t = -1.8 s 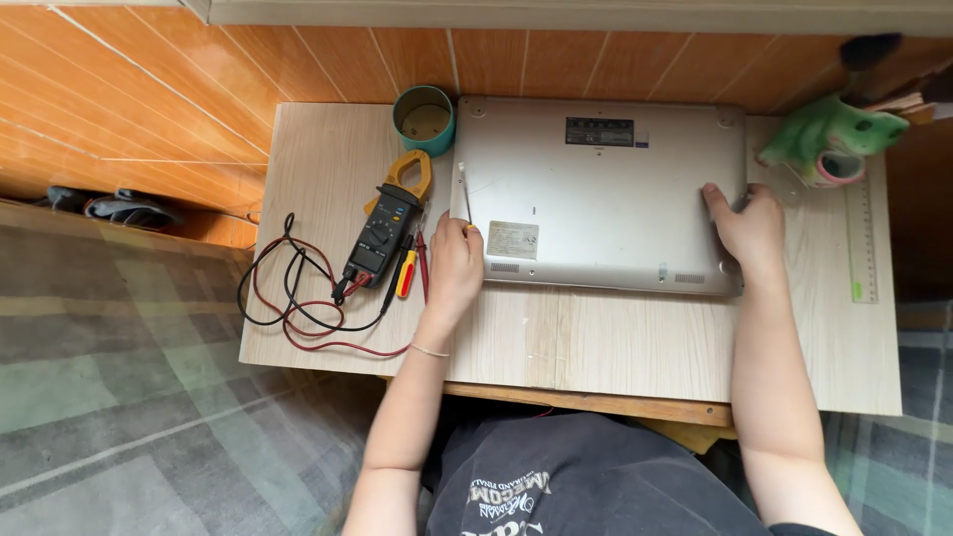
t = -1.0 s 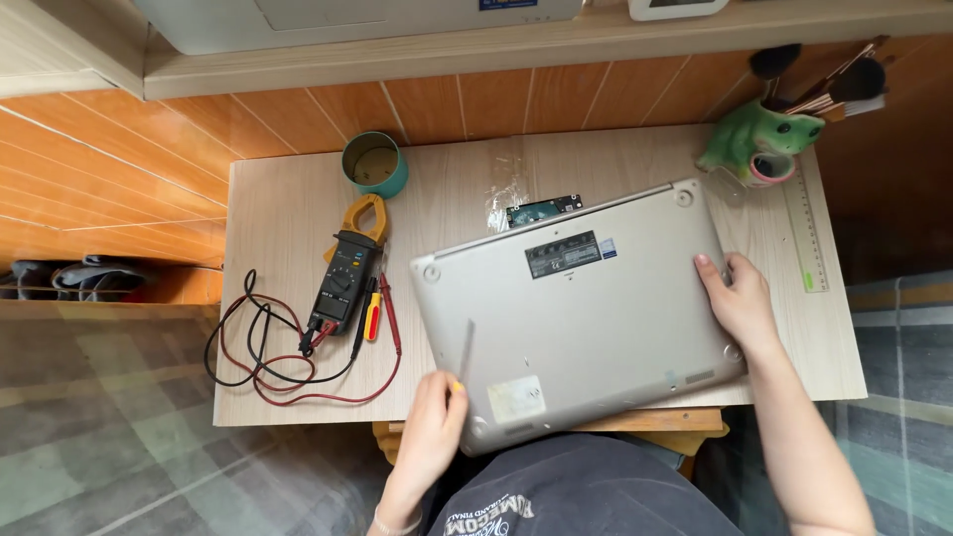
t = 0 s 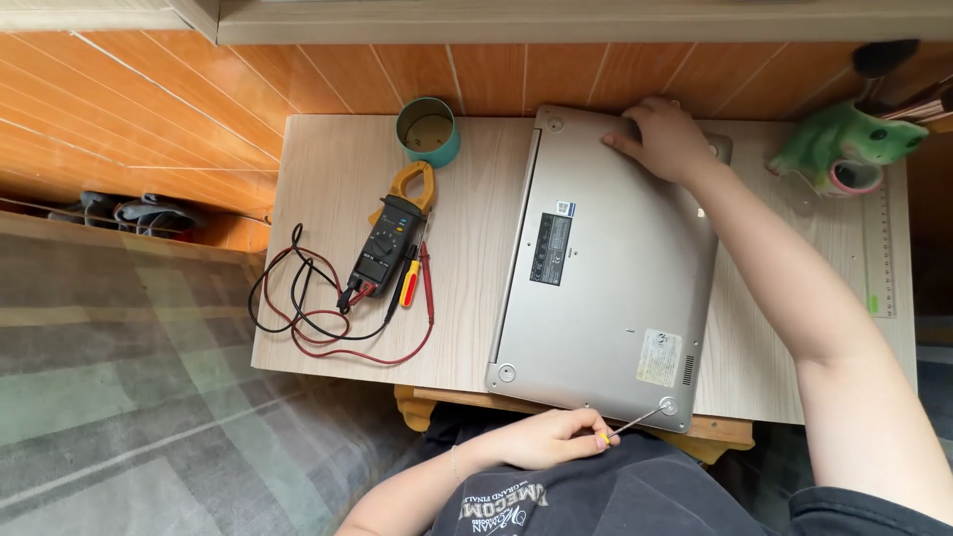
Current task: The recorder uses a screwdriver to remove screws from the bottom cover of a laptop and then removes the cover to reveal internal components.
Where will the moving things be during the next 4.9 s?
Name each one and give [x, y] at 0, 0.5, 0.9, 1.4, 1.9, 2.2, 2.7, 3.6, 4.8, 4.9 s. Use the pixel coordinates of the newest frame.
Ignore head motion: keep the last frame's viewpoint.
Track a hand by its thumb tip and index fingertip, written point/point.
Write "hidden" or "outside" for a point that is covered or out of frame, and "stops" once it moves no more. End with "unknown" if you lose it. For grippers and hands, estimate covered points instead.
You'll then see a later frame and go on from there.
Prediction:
silver laptop: [610, 268] [615, 274] [614, 275] [609, 260] [637, 254] [604, 238] [597, 220] [599, 206] stops
yellow and blue screwdriver: [610, 433] [497, 202] [527, 153] [498, 156] [462, 298] [452, 320] [452, 311] [426, 366] [447, 340] [447, 337]
left hand: [603, 441]/[601, 445] [517, 201]/[519, 201] [556, 149]/[536, 171] [540, 151]/[525, 140] [501, 282]/[492, 279] [484, 303]/[477, 310] [476, 294]/[478, 309] [434, 376]/[432, 335] [445, 363]/[446, 335] [446, 365]/[445, 333]
right hand: [605, 143]/[628, 121] [688, 422]/[706, 450] [680, 430]/[650, 443] [707, 424]/[685, 434] [798, 250]/[802, 259] [722, 188]/[756, 201] [696, 157]/[732, 176] [541, 275]/[540, 243] [546, 297]/[532, 300] [543, 289]/[526, 293]

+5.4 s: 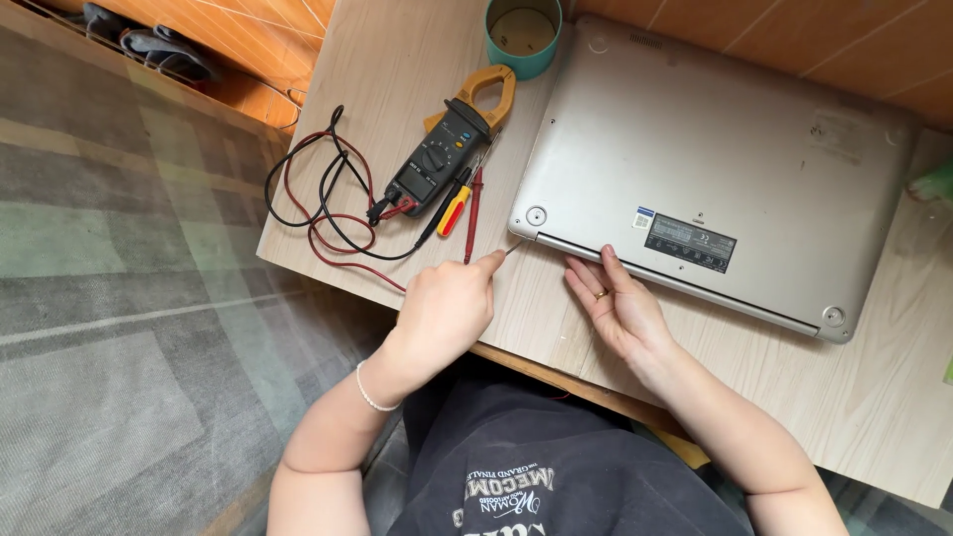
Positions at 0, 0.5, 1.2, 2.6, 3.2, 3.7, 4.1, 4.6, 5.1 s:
silver laptop: [715, 176] [715, 172] [717, 170] [718, 168] [725, 175] [725, 175] [725, 175] [725, 175] [741, 178]
yellow and blue screwdriver: [497, 259] [497, 275] [510, 256] [517, 248] [460, 251] [520, 212] [682, 336] [815, 426] [831, 399]
left hand: [482, 277]/[499, 249] [492, 304]/[506, 260] [497, 290]/[506, 243] [506, 284]/[514, 239] [474, 245]/[480, 227] [529, 233]/[526, 215] [679, 354]/[699, 302] [697, 317]/[762, 295] [692, 297]/[759, 288]
right hand: [610, 249]/[589, 249] [610, 247]/[585, 252] [612, 245]/[588, 250] [618, 246]/[585, 248] [681, 312]/[647, 289] [839, 327]/[862, 309] [707, 387]/[705, 352] [810, 428]/[821, 399] [820, 424]/[835, 394]

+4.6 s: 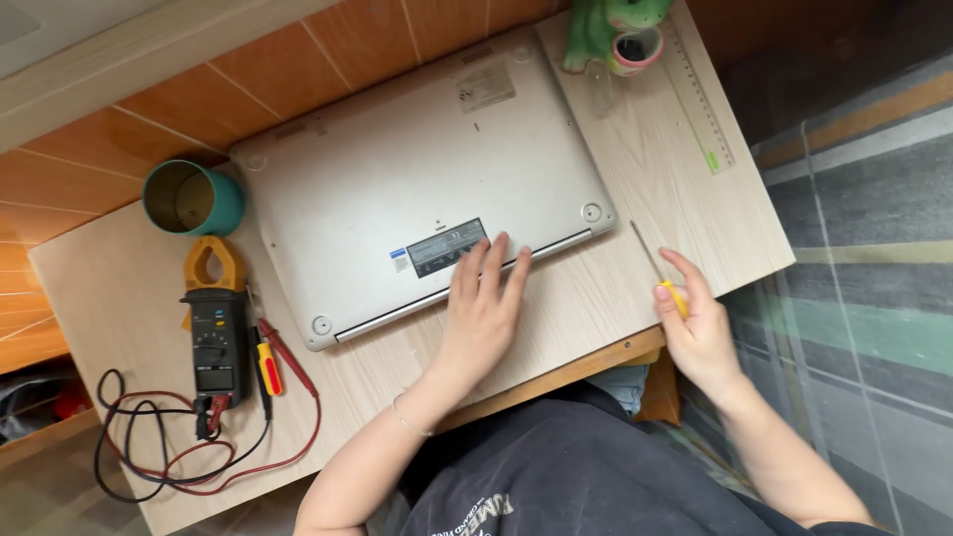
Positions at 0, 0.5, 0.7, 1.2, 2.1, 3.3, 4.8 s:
yellow and blue screwdriver: [666, 281] [645, 264] [642, 259] [642, 253] [642, 245] [627, 260] [624, 251]
left hand: [508, 296]/[524, 248] [496, 280]/[524, 239] stops
right hand: [661, 288]/[656, 256] [655, 288]/[644, 259] [659, 290]/[645, 259] [663, 282]/[640, 252] [665, 261]/[640, 249] [638, 286]/[630, 254] [642, 282]/[628, 248]

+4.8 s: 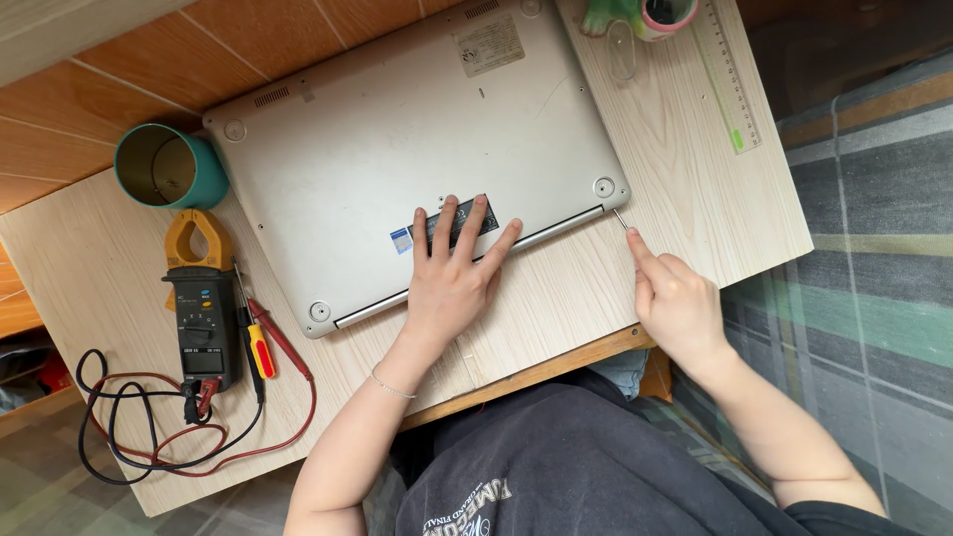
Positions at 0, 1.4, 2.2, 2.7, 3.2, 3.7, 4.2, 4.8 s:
yellow and blue screwdriver: [628, 232] [634, 231] [378, 384] [333, 384] [330, 369] [324, 370] [333, 360] [345, 363]
left hand: [497, 260]/[518, 221] [490, 258]/[516, 220] [376, 388]/[400, 366] [343, 406]/[325, 385] [343, 396]/[328, 374] [344, 399]/[323, 372] [356, 394]/[332, 364] [366, 388]/[344, 367]
right hand: [646, 266]/[632, 230] [644, 262]/[634, 229] [462, 371]/[428, 321] [414, 282]/[397, 252] [412, 279]/[403, 248] stops

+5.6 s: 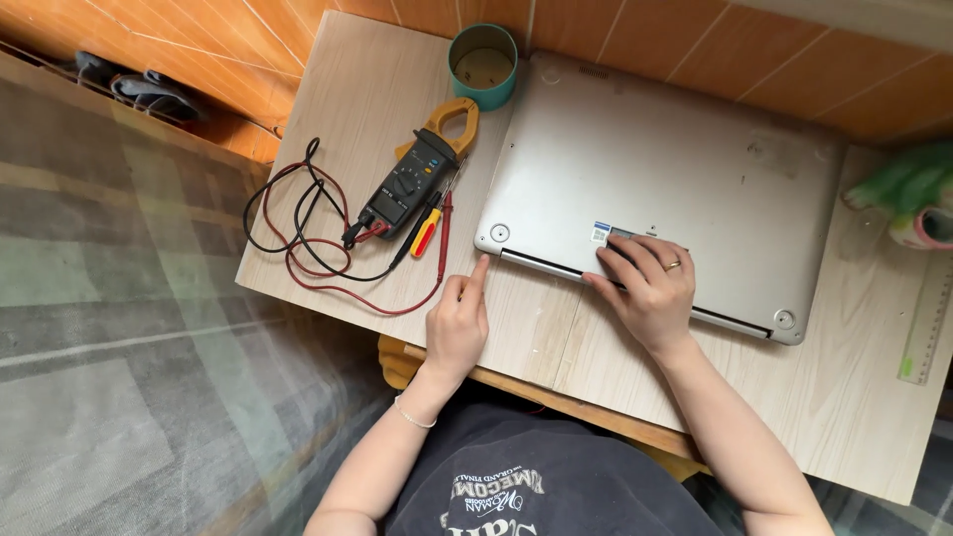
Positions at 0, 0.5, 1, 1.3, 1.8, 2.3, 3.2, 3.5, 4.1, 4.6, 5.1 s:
silver laptop: [661, 194] [662, 193] [667, 196] [667, 196] [678, 216] [633, 246] [655, 245] [632, 282] [626, 254] [624, 267] [624, 263]
yellow and blue screwdriver: [485, 262] [466, 245] [439, 222] [514, 165] [515, 202] [466, 316] [609, 392] [583, 426] [590, 417] [587, 429] [577, 424]
left hand: [477, 290]/[483, 253] [467, 276]/[473, 225] [453, 226]/[455, 206] [520, 176]/[522, 156] [535, 210]/[541, 180] [485, 310]/[494, 292] [601, 406]/[622, 383] [586, 445]/[605, 418] [585, 432]/[588, 417] [574, 443]/[587, 413] [577, 431]/[583, 411]
right hand: [587, 272]/[605, 254] [586, 270]/[606, 250] [601, 336]/[603, 297] [655, 303]/[622, 292] [672, 278]/[664, 260] [637, 312]/[640, 294] [719, 256]/[731, 249] [716, 305]/[748, 304] [691, 379]/[699, 367] [698, 357]/[717, 341] [710, 314]/[724, 302]

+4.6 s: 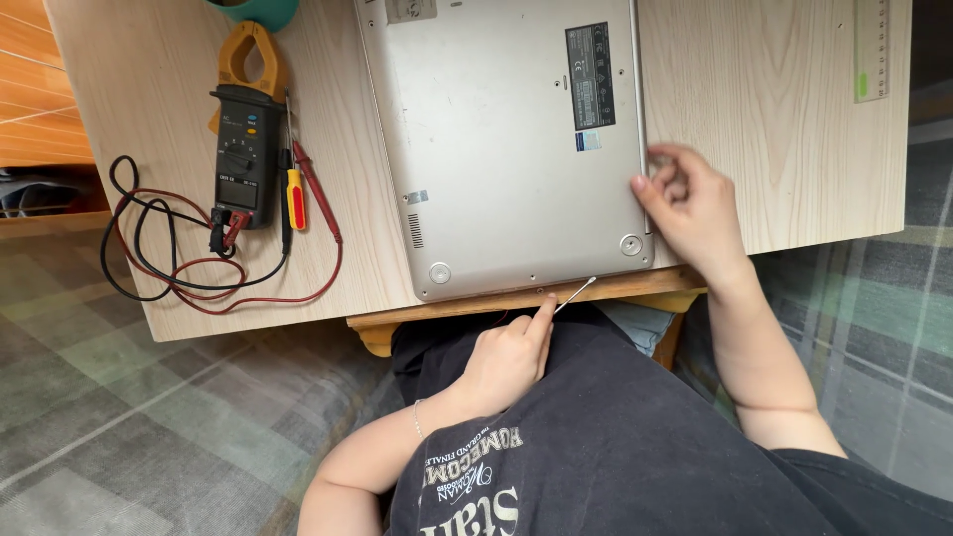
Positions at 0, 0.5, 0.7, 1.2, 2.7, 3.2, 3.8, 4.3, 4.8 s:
silver laptop: [509, 127] [505, 123] [509, 128] [515, 119] [513, 98] [497, 96] [524, 81] [516, 86] [507, 51]
yellow and blue screwdriver: [555, 310] [542, 312] [554, 307] [446, 351] [326, 281] [333, 107] [367, 109] [451, 230] [467, 203]
left hand: [549, 329]/[550, 295] [544, 319]/[543, 296] [551, 323]/[553, 300] [447, 362]/[451, 336] [335, 283]/[336, 274] [344, 96]/[356, 84] [379, 109]/[397, 114] [462, 217]/[485, 220] [477, 187]/[494, 193]
right hand: [636, 182]/[651, 152] [628, 129]/[639, 105] [637, 128]/[640, 115] [643, 124]/[664, 113] [640, 138]/[654, 121] [641, 116]/[665, 64] outside outside outside

